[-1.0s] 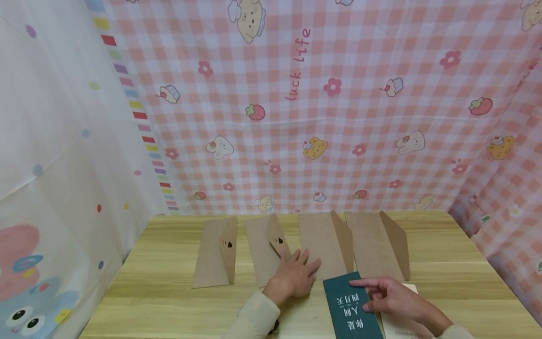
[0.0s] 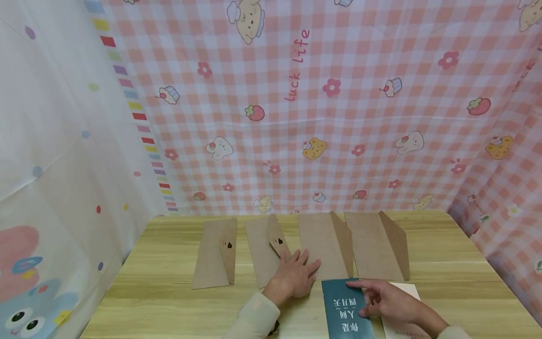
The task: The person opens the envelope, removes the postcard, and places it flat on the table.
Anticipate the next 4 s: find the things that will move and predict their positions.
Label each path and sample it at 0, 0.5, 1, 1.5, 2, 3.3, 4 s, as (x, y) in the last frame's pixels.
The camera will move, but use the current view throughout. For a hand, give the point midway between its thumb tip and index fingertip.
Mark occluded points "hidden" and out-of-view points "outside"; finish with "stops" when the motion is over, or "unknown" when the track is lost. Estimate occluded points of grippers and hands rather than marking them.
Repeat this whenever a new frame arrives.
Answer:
right hand: (347, 291) (345, 291) (345, 291) (344, 291) (344, 291) (334, 283) (315, 267)

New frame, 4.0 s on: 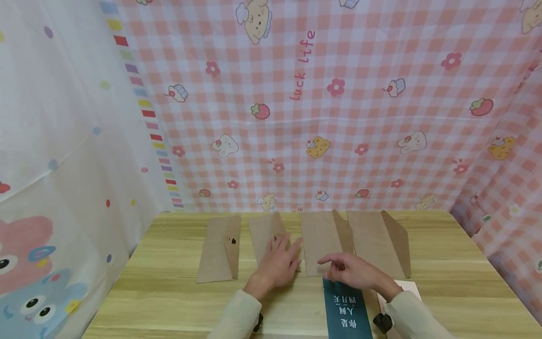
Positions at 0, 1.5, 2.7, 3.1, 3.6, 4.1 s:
left hand: (298, 245) (266, 241) (275, 252) unknown
right hand: (318, 263) (294, 245) (286, 247) (286, 247) (286, 247) (293, 242)

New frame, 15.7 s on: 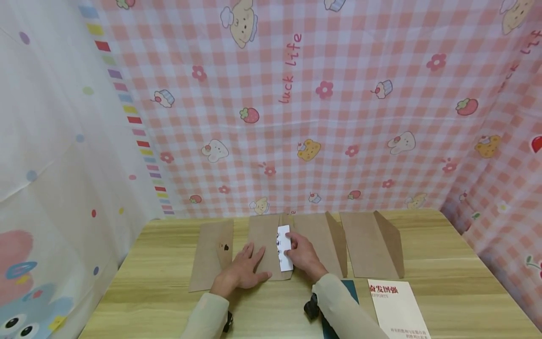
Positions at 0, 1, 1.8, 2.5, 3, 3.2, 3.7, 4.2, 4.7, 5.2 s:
right hand: (284, 239) (287, 238) (288, 239) (290, 238) (292, 238) (293, 238) (294, 239) stops

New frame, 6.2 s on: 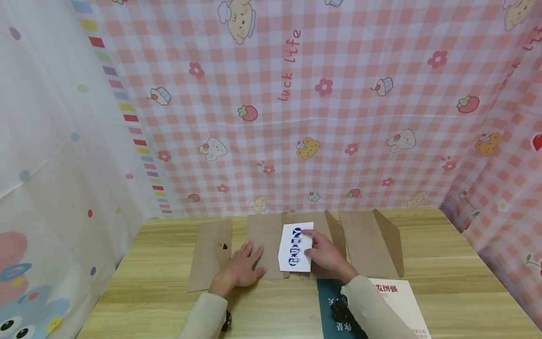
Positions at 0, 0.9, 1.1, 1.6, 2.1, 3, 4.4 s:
white postcard with blue lettering: (296, 247) (300, 247) (300, 249) (295, 258) (291, 262) (286, 279) (284, 302)
right hand: (300, 237) (305, 235) (304, 237) (299, 246) (296, 251) (289, 264) (286, 281)

